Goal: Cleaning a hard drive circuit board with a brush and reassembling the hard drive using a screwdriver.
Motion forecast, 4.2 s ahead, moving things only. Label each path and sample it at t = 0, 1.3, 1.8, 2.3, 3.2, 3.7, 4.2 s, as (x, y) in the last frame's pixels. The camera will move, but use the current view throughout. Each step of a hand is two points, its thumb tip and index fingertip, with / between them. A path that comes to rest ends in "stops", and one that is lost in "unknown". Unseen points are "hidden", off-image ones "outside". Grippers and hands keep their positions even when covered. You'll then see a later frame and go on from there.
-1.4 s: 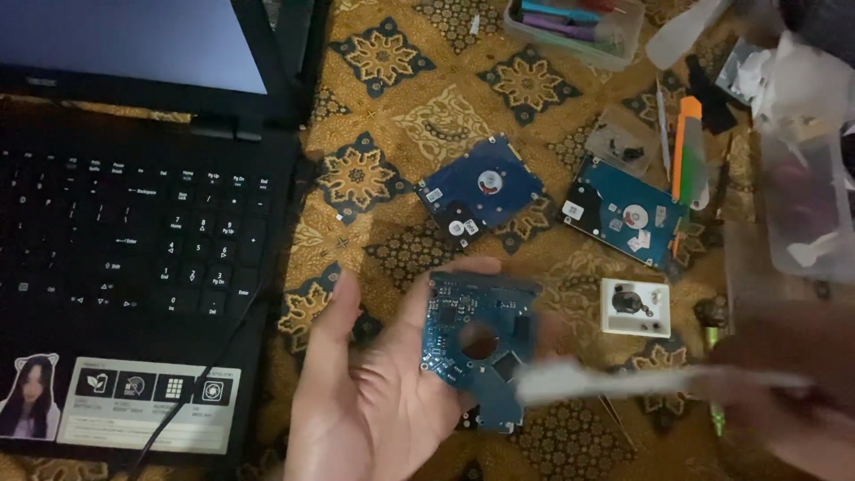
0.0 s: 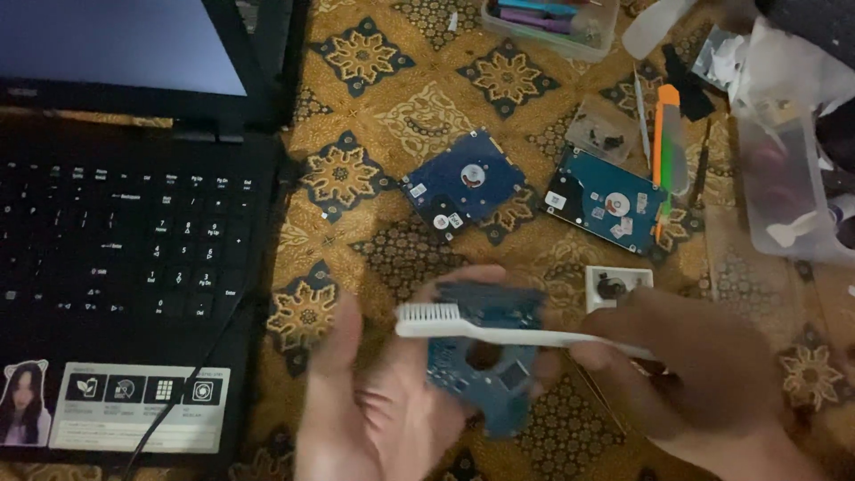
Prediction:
blue circuit board with round hole: (485, 353) (460, 356) (462, 355) (462, 351) (458, 344) (434, 336) (416, 328)
white toothbrush: (534, 337) (591, 353) (610, 339) (562, 346) (548, 415) (574, 410) (589, 366)
left hand: (335, 281)/(492, 261) (316, 326)/(478, 277) (307, 302)/(477, 269) (307, 299)/(474, 264) (305, 293)/(464, 261) (275, 294)/(438, 251) (245, 286)/(419, 237)
right hand: (588, 335)/(570, 348) (633, 348)/(656, 374) (647, 336)/(670, 371) (612, 337)/(610, 360) (576, 389)/(590, 395) (598, 388)/(610, 396) (623, 357)/(644, 375)

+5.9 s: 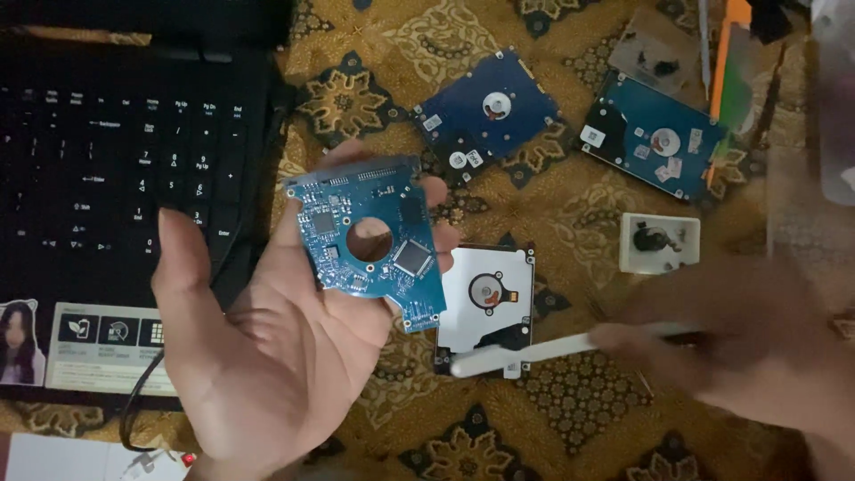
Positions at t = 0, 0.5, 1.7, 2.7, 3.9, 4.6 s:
white toothbrush: (572, 345) (564, 312) (611, 325) (594, 266) (667, 287) (667, 337)
left hand: (162, 232)/(359, 140) (160, 231)/(360, 141) (143, 230)/(345, 144) (141, 238)/(350, 152) (149, 235)/(356, 154) (155, 238)/(355, 159)
right hand: (606, 335)/(623, 356) (597, 315)/(596, 330) (632, 315)/(648, 323) (615, 284)/(621, 284) (688, 291)/(767, 353) (680, 323)/(714, 347)

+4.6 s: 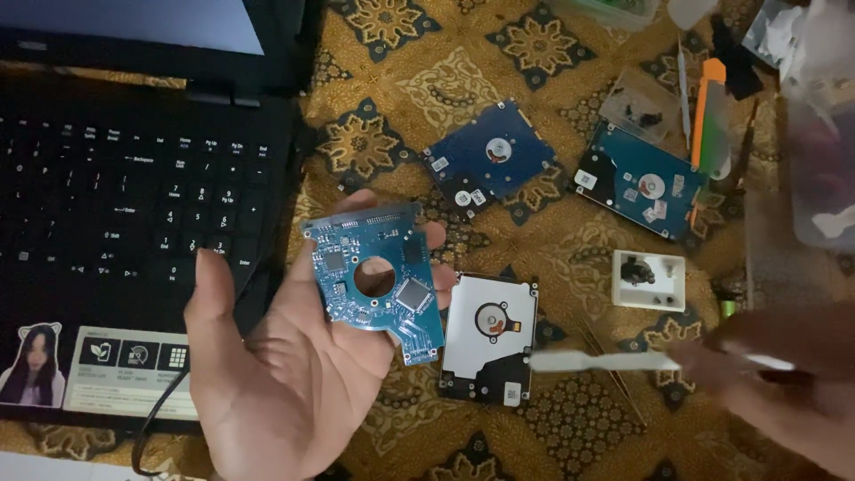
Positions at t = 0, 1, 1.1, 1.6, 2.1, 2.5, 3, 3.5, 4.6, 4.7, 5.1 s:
blue circuit board with round hole: (377, 279) (444, 313) (458, 319) (365, 278) (326, 271) (335, 269) (350, 272) (378, 275) (395, 285) stops
white toothbrush: (655, 361) (661, 344) (627, 383) (610, 313) (564, 340) (577, 360) (591, 358) (612, 345) (641, 355) (646, 336) (648, 316)
left hand: (197, 263)/(372, 196) (293, 270)/(453, 224) (306, 273)/(466, 226) (155, 271)/(364, 184) (119, 277)/(308, 179) (138, 273)/(316, 181) (166, 265)/(336, 183) (206, 257)/(375, 191) (269, 252)/(393, 207) (272, 251)/(394, 206) (261, 246)/(388, 205)
right hand: (666, 347)/(699, 371) (704, 340)/(707, 367) (677, 377)/(678, 387) (648, 319)/(662, 349) (596, 349)/(591, 353) (593, 370)/(579, 370) (613, 356)/(615, 371) (640, 335)/(667, 380) (669, 345)/(690, 383) (670, 345)/(699, 388) (672, 328)/(690, 358)

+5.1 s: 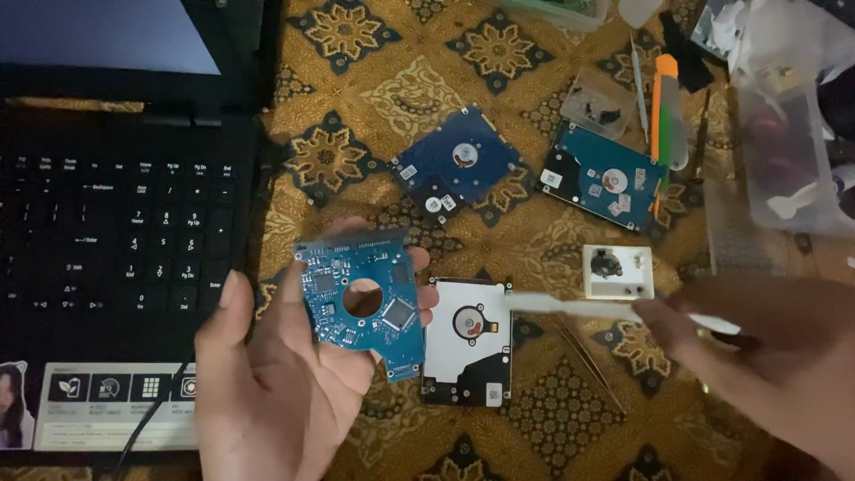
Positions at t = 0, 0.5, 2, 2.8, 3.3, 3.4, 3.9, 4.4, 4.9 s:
blue circuit board with round hole: (363, 301) (360, 300) (384, 326) (455, 368) (453, 352) (460, 348) (470, 320) (465, 311) (461, 297)
white toothbrush: (621, 310) (618, 298) (635, 301) (589, 322) (669, 293) (648, 288) (582, 296) (567, 334) (555, 330)
left hand: (228, 273)/(357, 221) (229, 275)/(358, 222) (269, 296)/(396, 248) (327, 322)/(475, 281) (326, 308)/(456, 255) (333, 304)/(469, 254) (339, 271)/(473, 229) (342, 261)/(434, 230) (335, 252)/(400, 241)
right hand: (643, 320)/(663, 348) (635, 305)/(648, 326) (674, 299)/(675, 324) (638, 333)/(652, 335) (712, 285)/(714, 305) (688, 282)/(688, 296) (637, 296)/(631, 311) (613, 314)/(620, 346) (602, 319)/(600, 339)

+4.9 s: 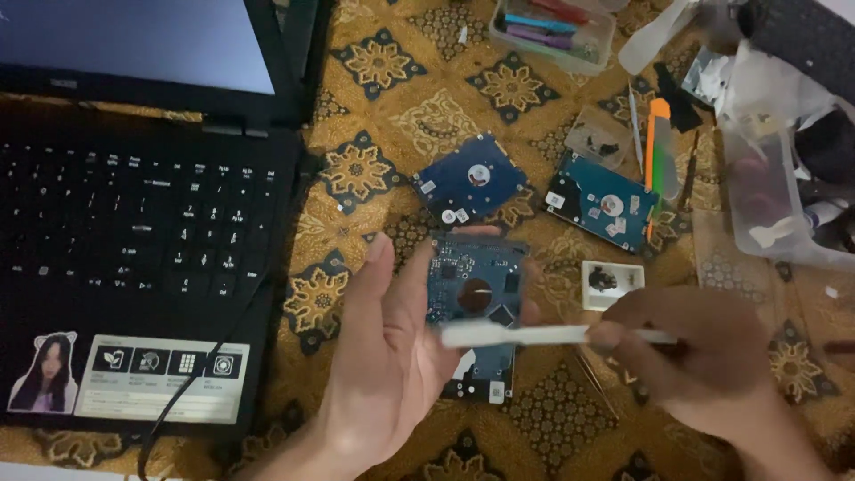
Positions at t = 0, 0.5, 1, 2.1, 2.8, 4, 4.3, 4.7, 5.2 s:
blue circuit board with round hole: (476, 299) (471, 315) (470, 312) (466, 314) (467, 312) (474, 314) stops
white toothbrush: (558, 334) (551, 324) (555, 338) (599, 349) (594, 340) (585, 373) (583, 390) (599, 343) (595, 366)
left hand: (372, 251)/(422, 249) (361, 261)/(427, 258) (361, 255)/(460, 243) (355, 248)/(472, 231) (352, 254)/(442, 248) (360, 254)/(488, 236) stops
right hand: (600, 324)/(598, 345) (595, 328)/(589, 351) (592, 341)/(598, 356) (634, 341)/(642, 356) (629, 337)/(630, 353) (619, 358)/(622, 377) (615, 365)/(618, 384) (634, 343)/(636, 358) (631, 346)/(640, 364)

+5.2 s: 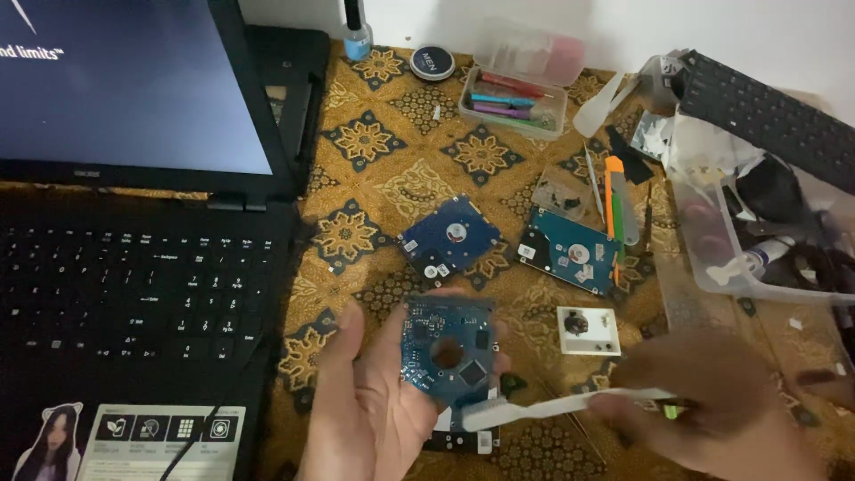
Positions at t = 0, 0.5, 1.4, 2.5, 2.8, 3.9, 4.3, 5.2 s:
blue circuit board with round hole: (448, 354) (449, 363) (442, 373) (484, 402) (487, 401) (371, 364) (357, 361) (429, 386)
white toothbrush: (568, 404) (582, 348) (634, 356) (646, 382) (644, 367) (772, 330) (729, 353) (675, 393)
left hand: (345, 306)/(458, 287) (355, 306)/(467, 294) (373, 349)/(461, 305) (501, 469)/(493, 342) (501, 464)/(501, 353) (327, 330)/(370, 281) (347, 329)/(367, 287) (477, 381)/(397, 273)
right hand: (596, 382)/(609, 398) (599, 347)/(613, 352) (662, 343)/(673, 371) (673, 366)/(684, 364) (670, 366)/(702, 377) (825, 398)/(801, 400) (772, 397)/(774, 382) (456, 457)/(455, 346)

